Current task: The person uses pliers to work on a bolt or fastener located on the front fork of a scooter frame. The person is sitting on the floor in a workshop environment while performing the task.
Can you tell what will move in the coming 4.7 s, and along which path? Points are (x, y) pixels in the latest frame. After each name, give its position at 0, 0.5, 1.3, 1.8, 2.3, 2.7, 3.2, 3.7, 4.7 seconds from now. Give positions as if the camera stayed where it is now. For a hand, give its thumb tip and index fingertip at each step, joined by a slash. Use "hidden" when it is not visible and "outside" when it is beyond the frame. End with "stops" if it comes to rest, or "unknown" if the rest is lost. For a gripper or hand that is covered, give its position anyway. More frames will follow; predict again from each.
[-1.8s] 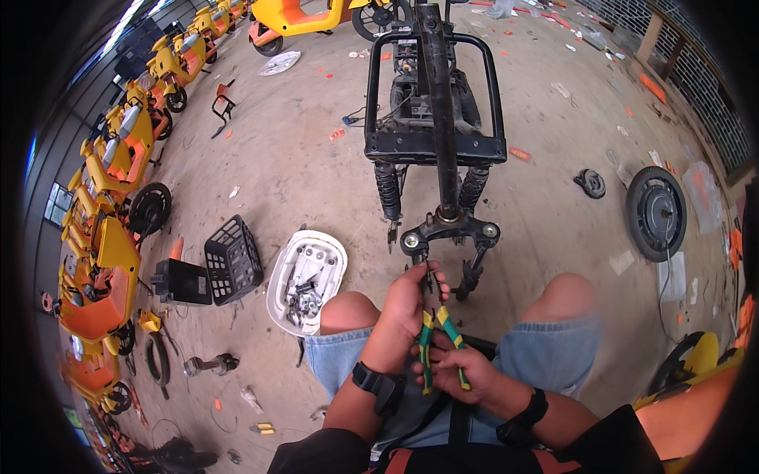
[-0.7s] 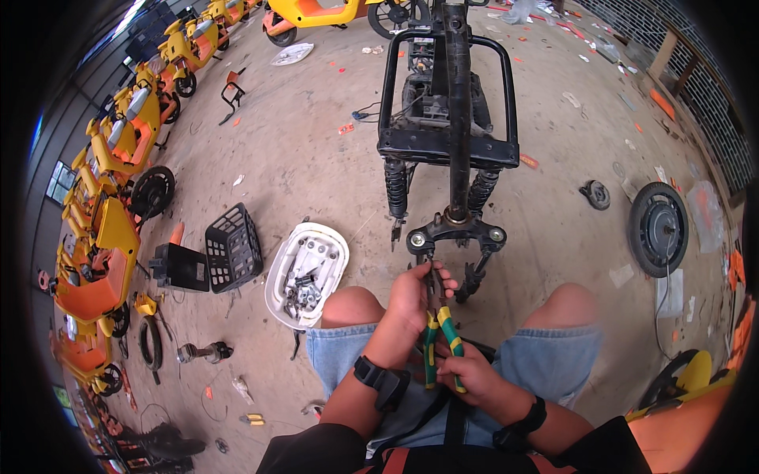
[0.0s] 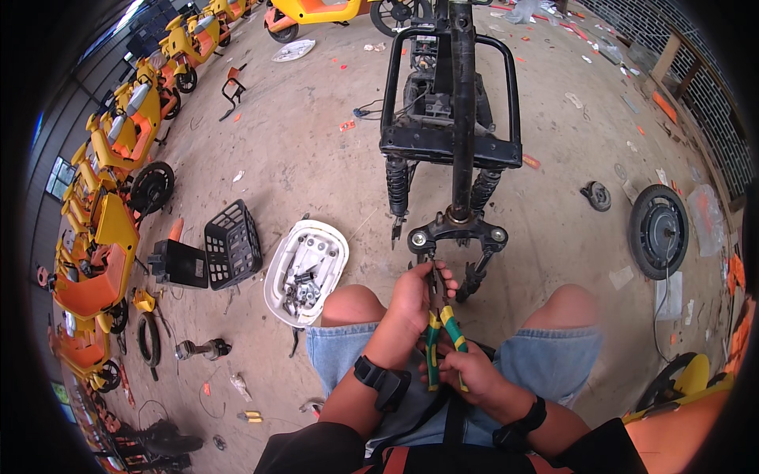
left hand: (429, 263)/(443, 265) (427, 268)/(449, 277) (441, 293)/(457, 303) (443, 306)/(451, 313) (449, 306)/(449, 318) (452, 305)/(453, 321) (450, 307)/(454, 323) (447, 308)/(449, 323) (442, 307)/(430, 316)
right hand: (443, 365)/(426, 340) (452, 360)/(423, 337) (449, 339)/(420, 343) (447, 336)/(417, 347) (446, 336)/(422, 355) (420, 374)/(443, 338) (415, 379)/(449, 332) (413, 380)/(440, 348) (418, 380)/(415, 355)

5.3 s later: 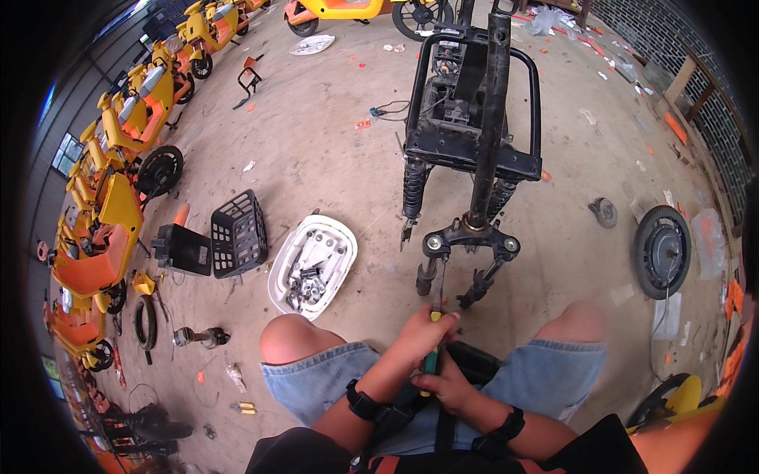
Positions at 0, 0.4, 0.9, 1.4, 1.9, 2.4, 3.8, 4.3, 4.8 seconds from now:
left hand: (455, 312)/(448, 315) (461, 311)/(458, 314) (458, 310)/(456, 314) (452, 312)/(441, 316) (456, 307)/(440, 312) (439, 292)/(454, 304) (432, 276)/(455, 287) (438, 271)/(450, 285) (437, 271)/(450, 286)
right hand: (416, 380)/(419, 348) (418, 378)/(433, 348) (418, 380)/(429, 347) (422, 383)/(417, 356) (428, 386)/(412, 366) (450, 387)/(422, 360) (463, 385)/(421, 360) (451, 388)/(413, 350) (449, 387)/(414, 350)

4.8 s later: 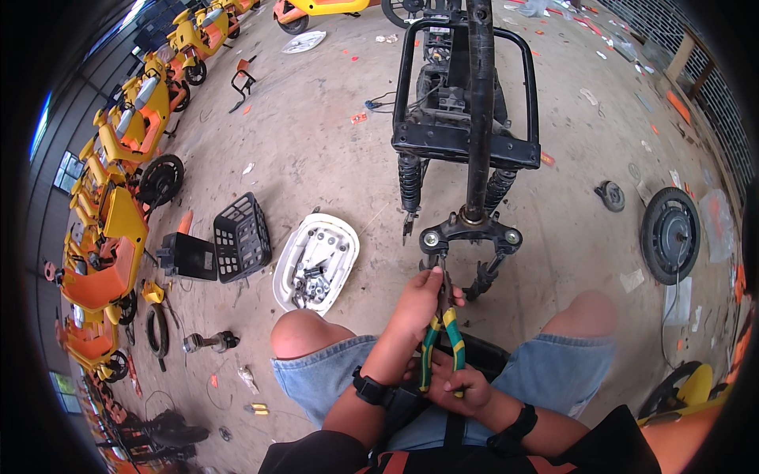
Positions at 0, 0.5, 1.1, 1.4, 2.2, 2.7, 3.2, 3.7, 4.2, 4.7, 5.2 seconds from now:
left hand: (437, 267)/(451, 281) (439, 267)/(451, 283) (432, 261)/(450, 279) (429, 261)/(448, 281) (435, 264)/(447, 276) (438, 263)/(449, 274) (439, 261)/(450, 276) (434, 259)/(448, 275) (424, 267)/(450, 282) (455, 309)/(471, 319) (460, 314)/(470, 300)

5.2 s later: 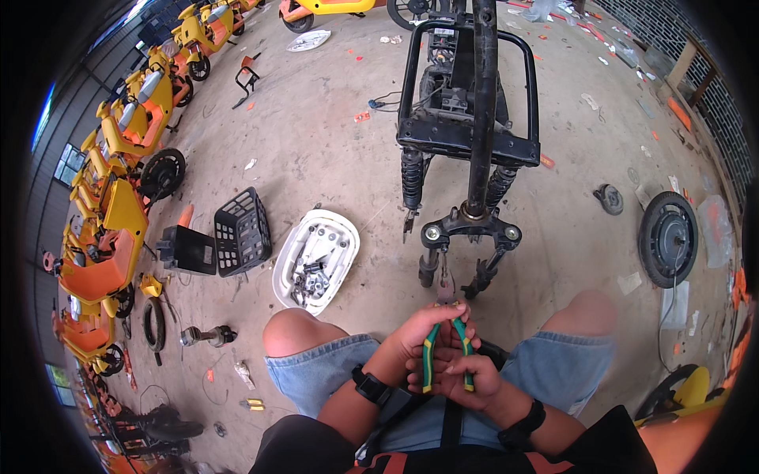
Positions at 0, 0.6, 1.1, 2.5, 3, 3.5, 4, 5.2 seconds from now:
left hand: (461, 308)/(470, 295) (462, 308)/(463, 319) (461, 303)/(463, 309) (462, 294)/(464, 310) (462, 299)/(468, 297) (462, 299)/(462, 301) (454, 284)/(459, 290) (436, 260)/(450, 274)
right hand: (450, 367)/(416, 356) (452, 351)/(419, 357) (449, 352)/(424, 357) (462, 344)/(421, 353) (451, 343)/(442, 339) (425, 371)/(442, 335) (434, 370)/(435, 346) (433, 360)/(438, 345)

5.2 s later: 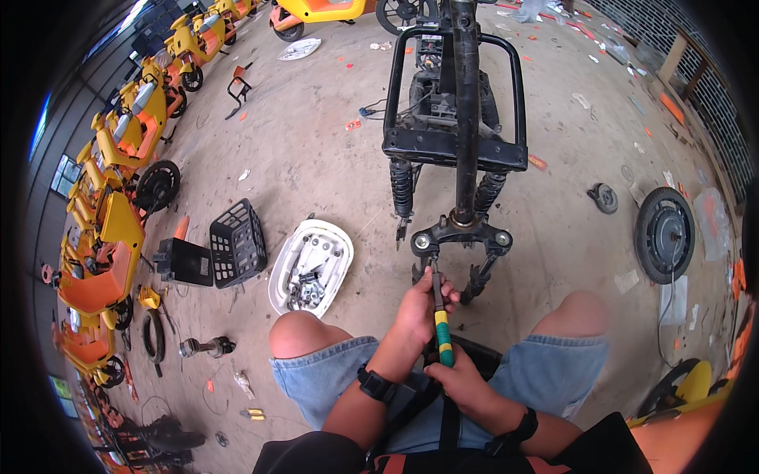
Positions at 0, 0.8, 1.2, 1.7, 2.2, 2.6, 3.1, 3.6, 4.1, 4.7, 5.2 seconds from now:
left hand: (427, 267)/(441, 280) (429, 265)/(440, 275) (428, 265)/(439, 274) (428, 265)/(440, 274) (453, 306)/(454, 314) (456, 314)/(443, 313) (454, 314)/(433, 317) (453, 315)/(433, 315) (457, 308)/(454, 309) (453, 305)/(440, 316) (452, 305)/(459, 313)
right hand: (427, 366)/(432, 352) (428, 367)/(432, 356) (428, 366)/(432, 354) (428, 365)/(431, 357) (436, 368)/(431, 362) (438, 370)/(423, 363) (442, 370)/(422, 362) (440, 369)/(424, 363) (435, 366)/(430, 365) (441, 368)/(420, 358) (449, 366)/(427, 357)

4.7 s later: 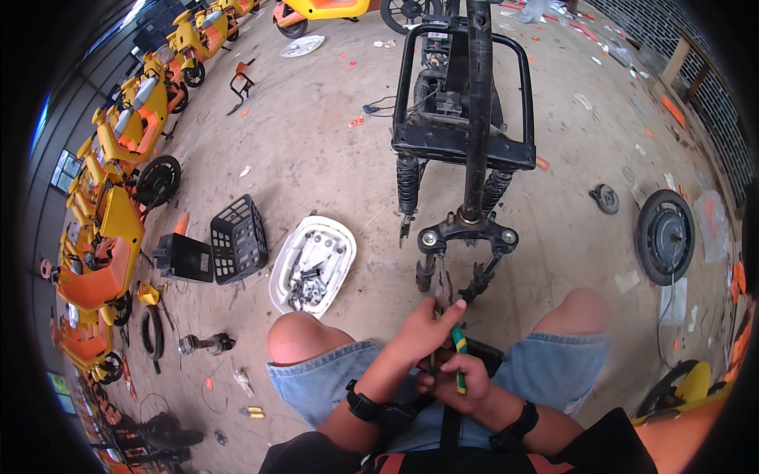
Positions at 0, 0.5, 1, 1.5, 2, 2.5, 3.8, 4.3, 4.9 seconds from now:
left hand: (458, 303)/(445, 314) (457, 303)/(465, 311) (463, 304)/(465, 301) (464, 305)/(464, 307) (462, 303)/(465, 303) stops
right hand: (446, 366)/(425, 356) (454, 365)/(432, 355) (458, 365)/(426, 357) (460, 363)/(425, 355) (455, 362)/(424, 356) (455, 361)/(426, 357) (461, 335)/(433, 352) (464, 333)/(439, 345) (431, 363)/(466, 323)

